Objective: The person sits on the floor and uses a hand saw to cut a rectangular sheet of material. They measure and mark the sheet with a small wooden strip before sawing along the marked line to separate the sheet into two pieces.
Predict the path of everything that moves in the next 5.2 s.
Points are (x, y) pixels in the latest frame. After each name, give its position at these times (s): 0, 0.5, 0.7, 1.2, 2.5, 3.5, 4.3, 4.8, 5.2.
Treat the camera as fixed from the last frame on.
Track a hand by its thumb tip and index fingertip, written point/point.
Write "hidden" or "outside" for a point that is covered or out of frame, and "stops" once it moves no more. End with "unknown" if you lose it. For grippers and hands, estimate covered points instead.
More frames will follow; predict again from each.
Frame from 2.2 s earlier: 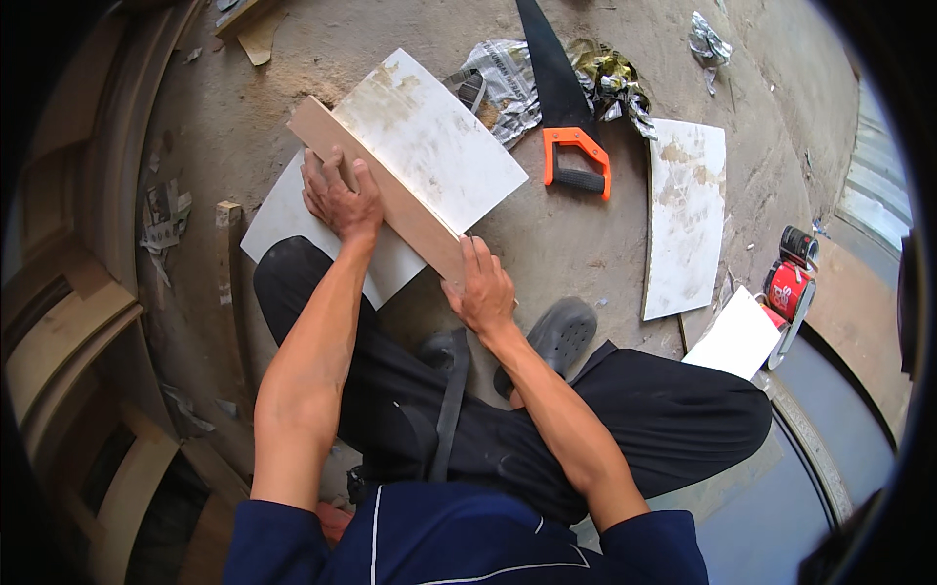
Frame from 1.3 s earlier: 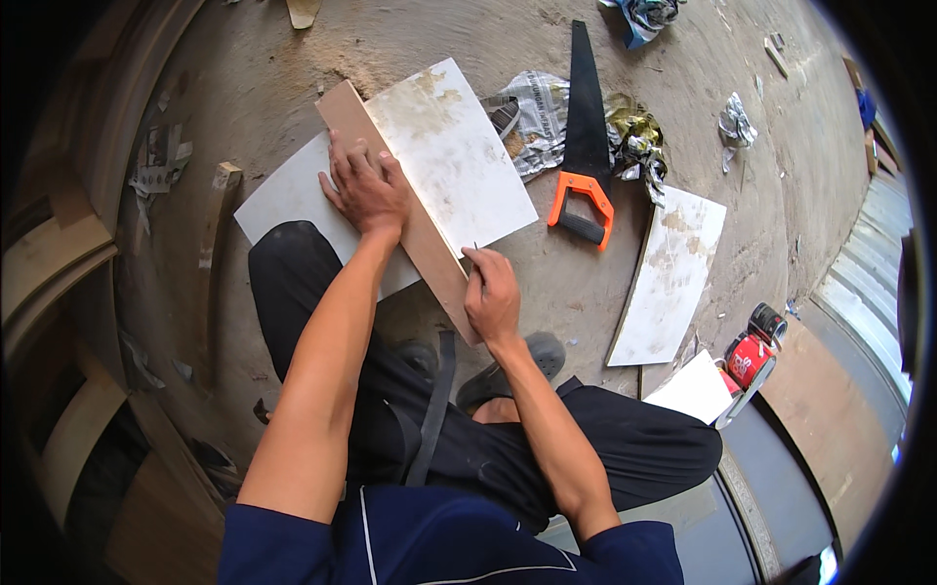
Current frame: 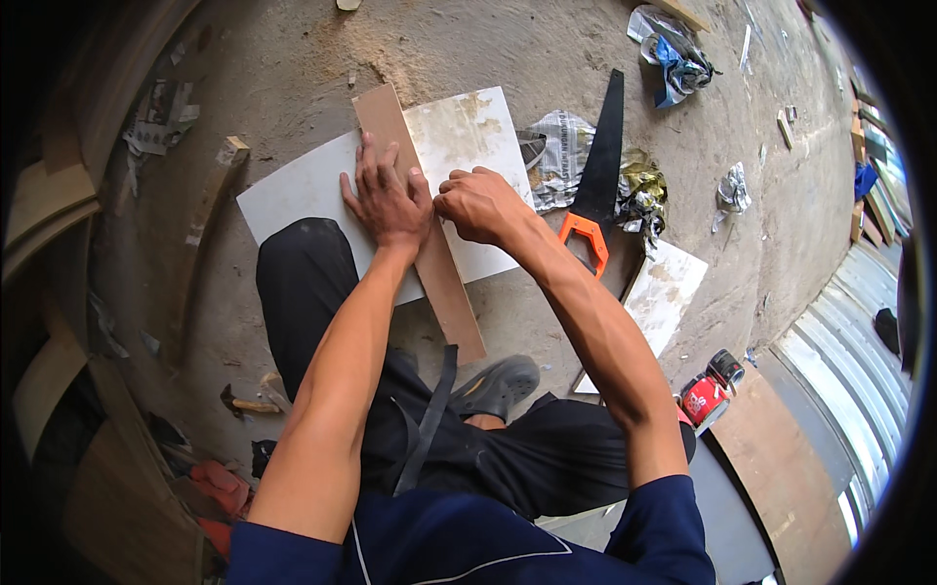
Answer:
small thin marking nail: (435, 205) hidden hidden hidden (408, 114) hidden hidden (478, 314) (503, 288)
right hand: (458, 211)/(455, 214) (460, 227)/(459, 229) (457, 205)/(455, 205) (433, 117)/(428, 117) (408, 120)/(418, 120) (455, 238)/(457, 237) (467, 286)/(467, 284) (482, 314)/(480, 311) (504, 293)/(504, 287)

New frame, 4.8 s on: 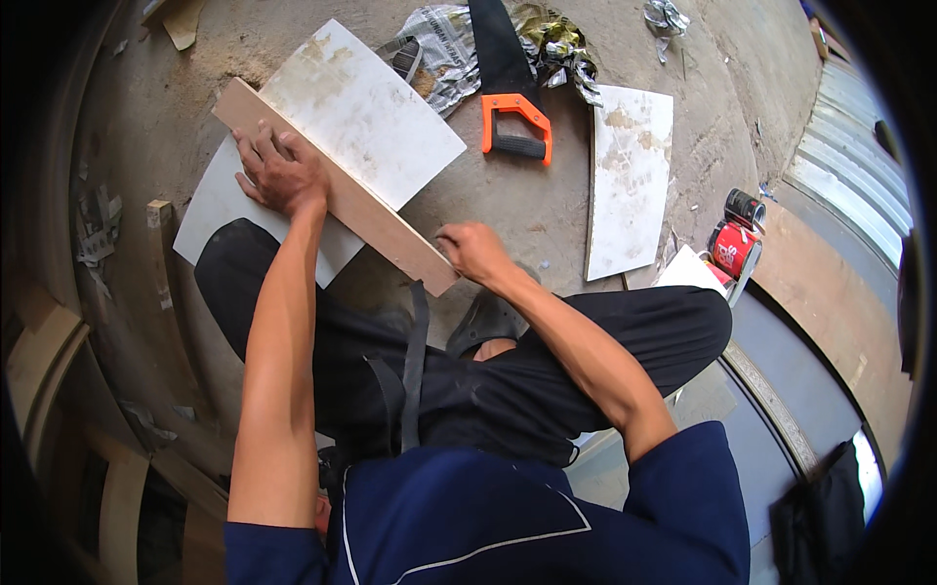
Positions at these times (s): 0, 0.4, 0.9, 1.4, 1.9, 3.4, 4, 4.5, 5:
brown wooden strip: (340, 192) (340, 194) (326, 210) (337, 236) (334, 233) (562, 193) (593, 203) stops
small thin marking nail: (438, 238) (459, 203) stops
left hand: (288, 131)/(266, 118) (316, 120)/(262, 117) (302, 140)/(252, 130) (310, 183)/(249, 175) (394, 220)/(387, 174) (400, 165)/(353, 127) (358, 151)/(306, 118) (280, 122)/(235, 115) (284, 122)/(240, 118)
right hand: (445, 238)/(443, 235) (463, 208)/(463, 203) (395, 273)/(402, 236) (374, 274)/(390, 245) (376, 269)/(383, 242) (564, 209)/(543, 221) (598, 194)/(607, 194) (500, 139)/(516, 122) (519, 142)/(537, 133)

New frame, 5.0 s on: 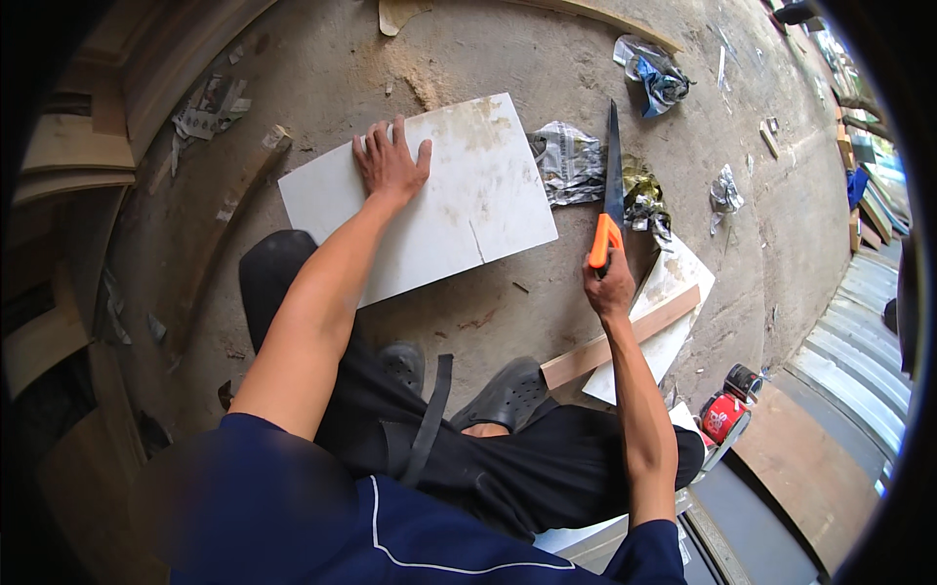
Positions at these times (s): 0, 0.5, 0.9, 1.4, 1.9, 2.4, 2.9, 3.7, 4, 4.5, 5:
hand saw with orange handle: (612, 197) (632, 202) (588, 207) (572, 173) (579, 174) (598, 177) (508, 179) (470, 199) (469, 193) (473, 185) (479, 179)
left hand: (427, 145)/(397, 118) (417, 117)/(413, 120) (419, 123)/(417, 122) (418, 116)/(417, 111) (442, 111)/(436, 109) (446, 126)/(438, 118) (443, 125)/(437, 120) (446, 128)/(433, 122) stops
right hand: (588, 256)/(603, 255) (638, 266)/(626, 280) (582, 282)/(577, 291) (541, 226)/(559, 220) (551, 230)/(567, 221) (565, 238)/(578, 235) (503, 265)/(513, 258) (460, 312)/(480, 316) (460, 309)/(480, 313) (467, 299)/(486, 305) (466, 291)/(480, 296)

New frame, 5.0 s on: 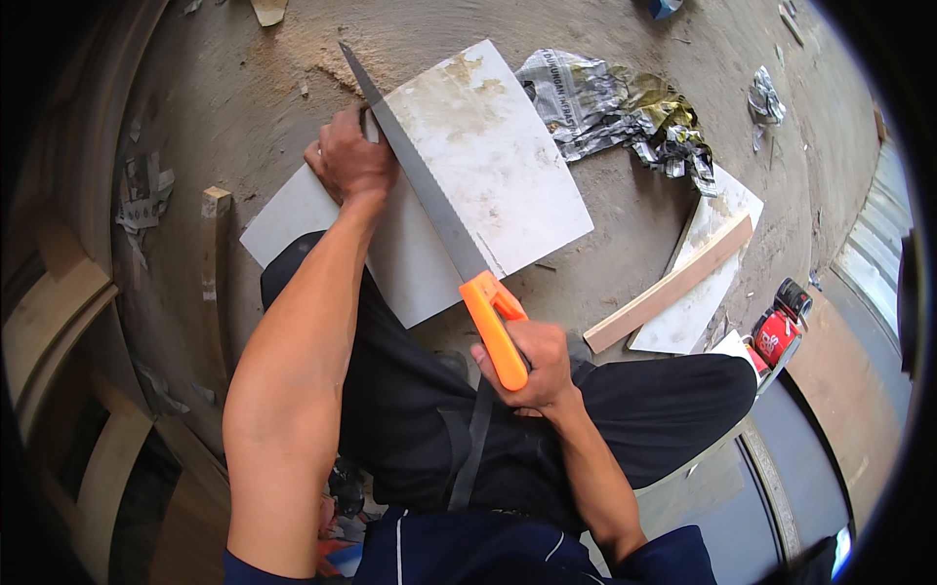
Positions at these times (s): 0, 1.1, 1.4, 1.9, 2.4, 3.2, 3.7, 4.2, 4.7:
hand saw with orange handle: (449, 234) (441, 201) (441, 196) (464, 173) (596, 244) (548, 253) (481, 218) (482, 225) (480, 235)
left hand: (388, 111)/(367, 108) (385, 108)/(365, 109) (384, 105)/(368, 109) (376, 98)/(377, 111) (387, 97)/(380, 106) (379, 105)/(356, 94) (403, 123)/(365, 93) stops
right hand: (479, 349)/(497, 350) (469, 313)/(476, 301) (470, 307)/(487, 306) (498, 282)/(516, 290) (606, 367)/(606, 383) (568, 370)/(577, 377) (513, 324)/(528, 329) (520, 324)/(533, 331) (514, 329)/(528, 336)

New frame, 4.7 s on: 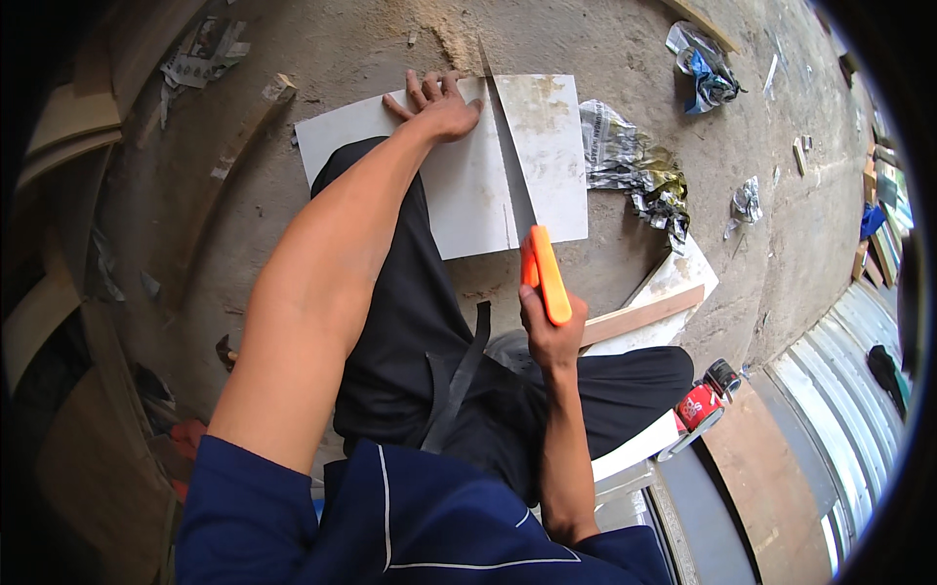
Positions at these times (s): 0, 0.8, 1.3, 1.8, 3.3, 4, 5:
hand saw with orange handle: (523, 199) (534, 174) (595, 217) (589, 222) (547, 215) (508, 195) (512, 151)
left hand: (479, 102)/(453, 74) (481, 101)/(452, 70) (484, 103)/(458, 68) (502, 93)/(479, 67) (484, 86)/(468, 85) (467, 75)/(456, 76) (455, 69)/(445, 74)
right hand: (521, 279)/(527, 292) (541, 255)/(545, 271) (582, 295)/(581, 309) (575, 300)/(573, 316) (539, 306)/(546, 313) (501, 280)/(509, 285) (498, 236)/(506, 243)

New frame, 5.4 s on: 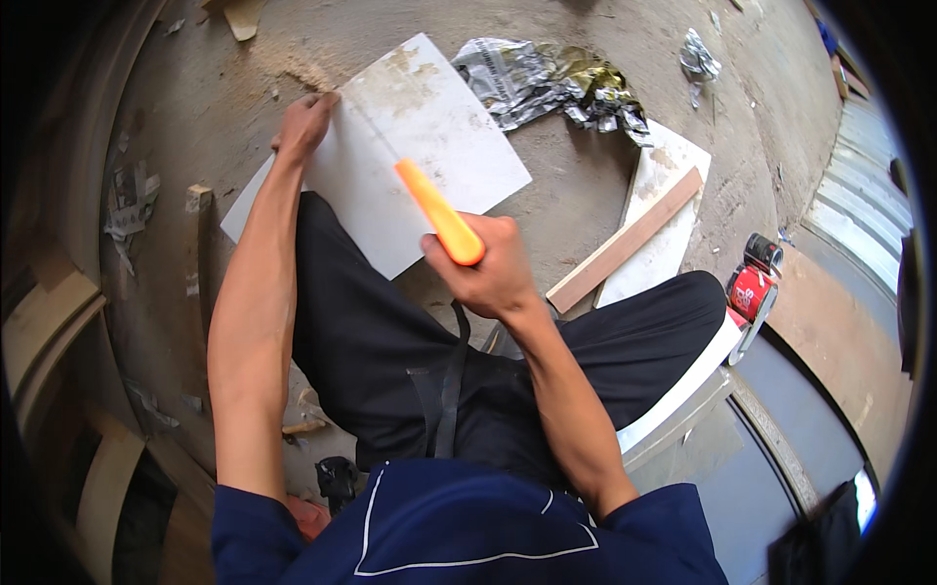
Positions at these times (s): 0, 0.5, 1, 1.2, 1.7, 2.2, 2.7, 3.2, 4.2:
hand saw with orange handle: (395, 161) (396, 173) (383, 158) (383, 151) (405, 169) (384, 131) (405, 162) (378, 119) (382, 157)
left hand: (331, 94)/(329, 100) (334, 91)/(331, 98) (327, 95)/(325, 99) (327, 93)/(323, 98) (339, 91)/(334, 97) (343, 93)/(340, 90) (346, 93)/(338, 92) (351, 96)/(338, 91) (342, 94)/(321, 101)
right hand: (426, 240)/(446, 248) (429, 254)/(444, 257) (417, 236)/(438, 238) (417, 233)/(442, 238) (441, 242)/(462, 254) (427, 203)/(450, 215) (440, 224)/(458, 237) (417, 191)/(435, 203) (413, 230)/(430, 232)

